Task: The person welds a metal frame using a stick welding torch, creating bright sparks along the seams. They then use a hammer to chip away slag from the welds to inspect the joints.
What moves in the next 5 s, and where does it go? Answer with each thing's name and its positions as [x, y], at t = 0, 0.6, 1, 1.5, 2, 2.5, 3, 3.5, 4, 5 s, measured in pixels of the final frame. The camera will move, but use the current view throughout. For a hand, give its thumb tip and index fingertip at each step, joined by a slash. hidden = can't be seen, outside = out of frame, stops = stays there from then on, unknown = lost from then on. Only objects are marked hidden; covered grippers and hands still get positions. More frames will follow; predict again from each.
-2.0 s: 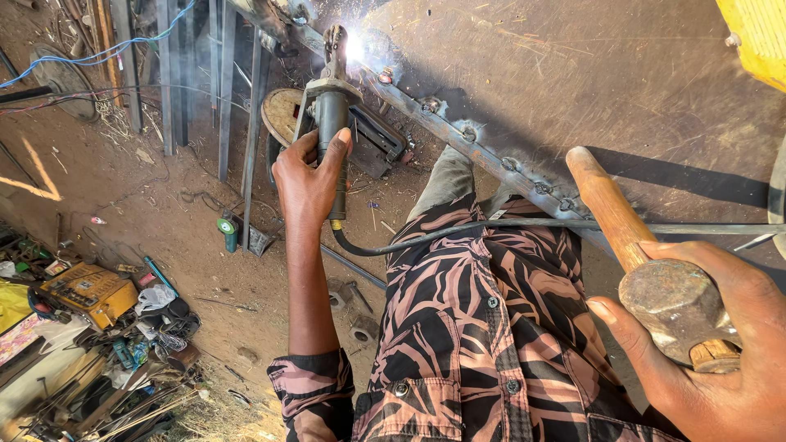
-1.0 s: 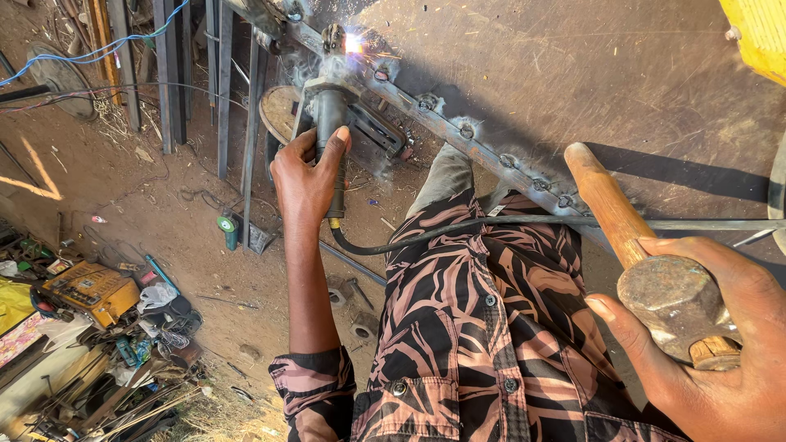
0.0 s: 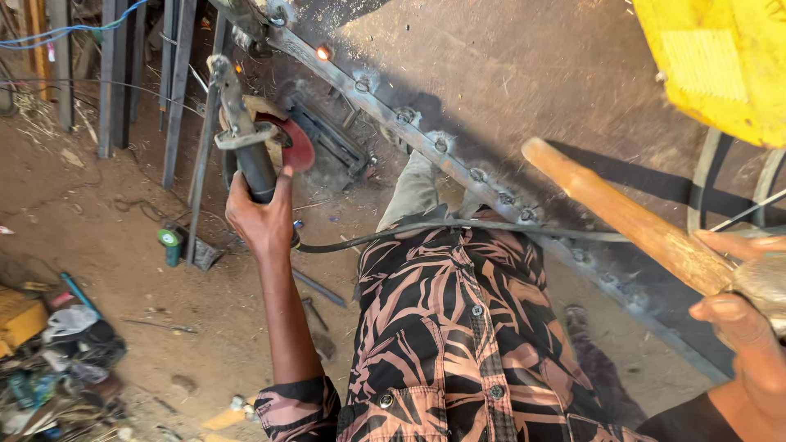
welding electrode holder: [248, 150] [278, 209] [351, 149] [348, 160] [350, 277] [362, 297] [449, 307] [469, 343] [469, 317] [470, 314]
wooden-handled hammer: [663, 243] [549, 107] [622, 162] stops
long welding rod: [752, 211] [752, 211] [752, 211] [752, 211] outside outside [628, 420] outside outside [673, 389]
left hand: [286, 168]/[263, 181] [312, 205]/[301, 209] [365, 174]/[344, 159] [371, 159]/[359, 164] [358, 258]/[364, 260] [373, 279]/[372, 269] [476, 338]/[470, 282] [497, 376]/[498, 327] [497, 342]/[489, 312] [487, 347]/[478, 274]
right hand: [677, 280]/[706, 240] [627, 134]/[619, 131] [697, 180]/[694, 195] [684, 295]/[695, 304] [773, 127]/[774, 161] outside [646, 323]/[647, 303] [599, 339]/[593, 326] [615, 349]/[603, 328] [709, 276]/[716, 272]

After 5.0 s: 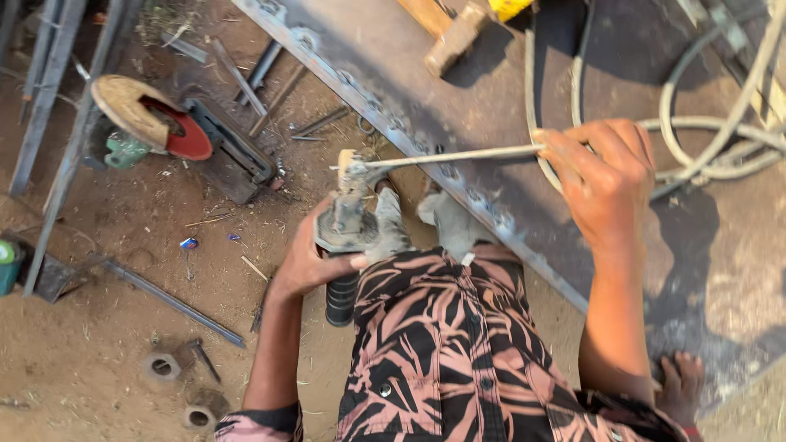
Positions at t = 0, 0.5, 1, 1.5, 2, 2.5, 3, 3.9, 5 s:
welding electrode holder: [345, 236] [419, 264] [390, 255] [386, 256] [385, 253] [393, 252] [394, 253] [310, 274] [309, 117]
long welding rod: [491, 153] [549, 137] [581, 140] [606, 143] [616, 143] [630, 145] [629, 138] [331, 91] outside
grey welding cable: [510, 149] [510, 149] [510, 149] [510, 149] [510, 149] [510, 149] [510, 149] [510, 149] [481, 169]
left hand: [361, 262]/[356, 200] [443, 278]/[414, 222] [406, 270]/[404, 231] [416, 275]/[407, 245] [417, 272]/[410, 245] [423, 273]/[419, 244] [424, 273]/[417, 245] [339, 261]/[296, 249] [324, 103]/[281, 124]
right hand: [543, 152]/[544, 139] [584, 121]/[584, 112] [579, 132]/[582, 121] [618, 134]/[609, 124] [614, 139]/[603, 127] [613, 144]/[602, 130] [618, 133]/[608, 121] [614, 129]/[618, 118] [465, 171]/[461, 167]

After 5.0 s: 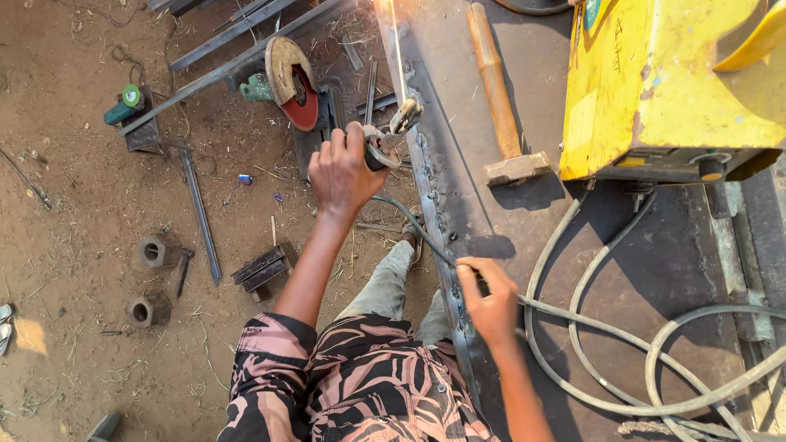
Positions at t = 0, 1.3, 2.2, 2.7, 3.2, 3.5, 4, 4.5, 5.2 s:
welding electrode holder: [379, 147] [386, 152] [391, 151] [389, 148] [389, 145] [388, 147] [389, 146] [389, 145] [323, 160]
long welding rod: [398, 52] [397, 55] [398, 50] [400, 52] [397, 48] [398, 49] [398, 47] [398, 48] [356, 22]
grey welding cable: [473, 273] [462, 267] [465, 269] [467, 271] [468, 271] [466, 271] [466, 273] [472, 275] [514, 297]
left hand: [397, 146]/[357, 139] [403, 156]/[361, 143] [406, 155]/[362, 141] [405, 154]/[362, 140] [403, 159]/[359, 133] [404, 157]/[361, 135] [404, 153]/[360, 132] [405, 154]/[359, 131] [361, 164]/[296, 135]
right hand: [464, 267]/[464, 262] [443, 264]/[444, 259] [452, 266]/[451, 264] [453, 266]/[454, 262] [455, 265]/[456, 260] [454, 266]/[454, 261] [454, 268]/[454, 264] [463, 269]/[463, 264] [505, 293]/[507, 287]

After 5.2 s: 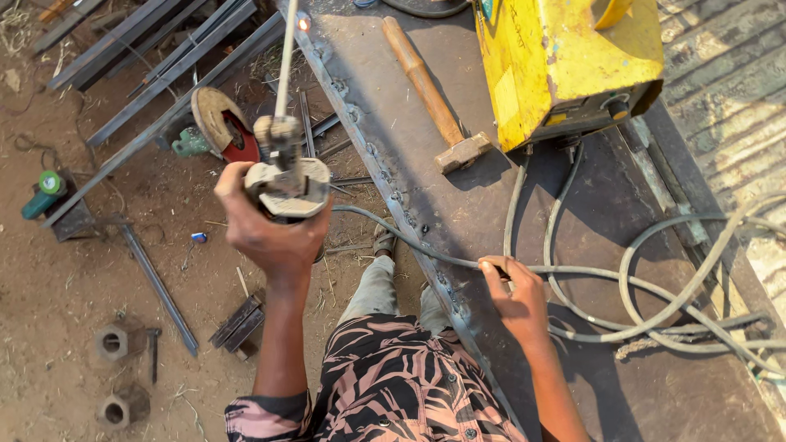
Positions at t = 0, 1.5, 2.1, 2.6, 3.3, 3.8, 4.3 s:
welding electrode holder: [287, 187] [312, 126] [394, 165] [543, 311] [584, 356] [561, 405] [562, 401]
long welding rod: [287, 52] [503, 65] [563, 173] [651, 411] [615, 421] outside outside
grey welding cable: [495, 268] [651, 329] stops
left hand: [324, 181]/[255, 169] [331, 88]/[350, 118] [393, 151]/[424, 175] [551, 326]/[562, 311] [579, 377]/[588, 350] [544, 418]/[578, 401] [543, 415]/[579, 397]
right hand: [486, 266]/[486, 261] outside/[536, 439] outside/[524, 416] outside outside outside/[495, 433] outside/[501, 438]

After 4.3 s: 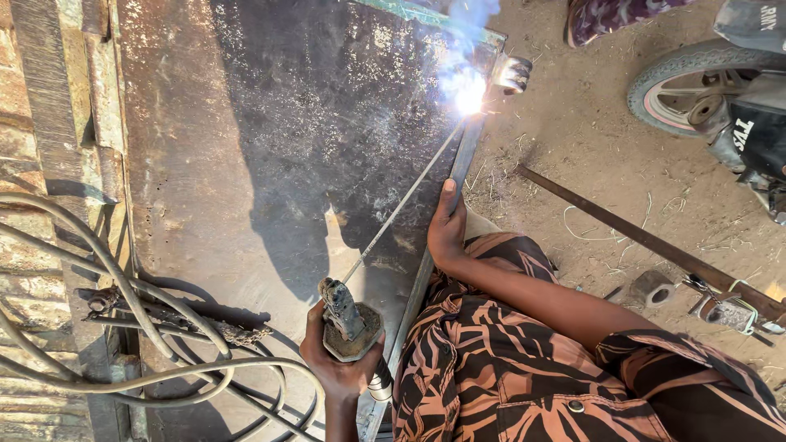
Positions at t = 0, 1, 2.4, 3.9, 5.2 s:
right hand: [449, 185]/[436, 183] [455, 182]/[450, 174] [455, 183]/[441, 183] [454, 191]/[450, 179] [455, 193]/[441, 184]

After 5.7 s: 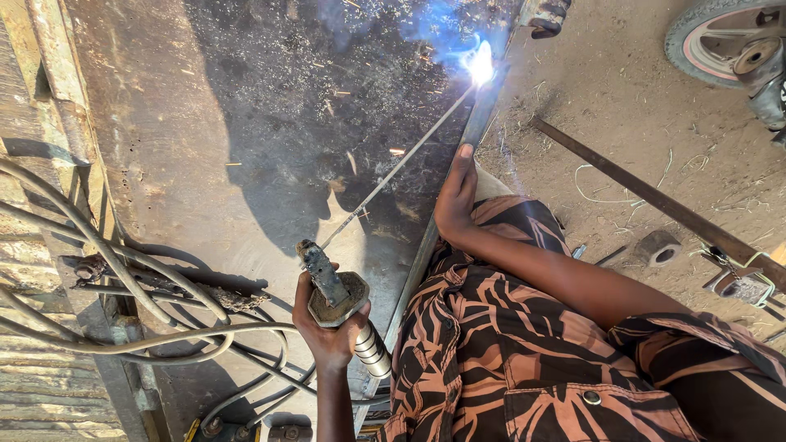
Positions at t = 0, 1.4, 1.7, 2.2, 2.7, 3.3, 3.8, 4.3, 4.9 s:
welding electrode holder: [339, 301] [358, 335] [368, 312] [370, 304] [365, 301] [358, 311] [407, 330] [370, 275] [369, 281]
long welding rod: [399, 166] [378, 214] [394, 204] [402, 199] [397, 195] [386, 206] [447, 239] [397, 157] [401, 175]
left hand: [364, 302]/[333, 267] [381, 337]/[334, 305] [388, 314]/[353, 283] [390, 307]/[361, 277] [378, 300]/[347, 272] [370, 299]/[345, 272] [415, 331]/[373, 304] [391, 272]/[360, 249] [391, 282]/[362, 255]
right hand: [467, 152]/[446, 146] [492, 115]/[453, 112] [494, 122]/[453, 112] [481, 130]/[451, 121] [476, 129]/[452, 127] [465, 133]/[439, 129] [473, 122]/[449, 136] [468, 134]/[438, 125] [470, 134]/[440, 127]

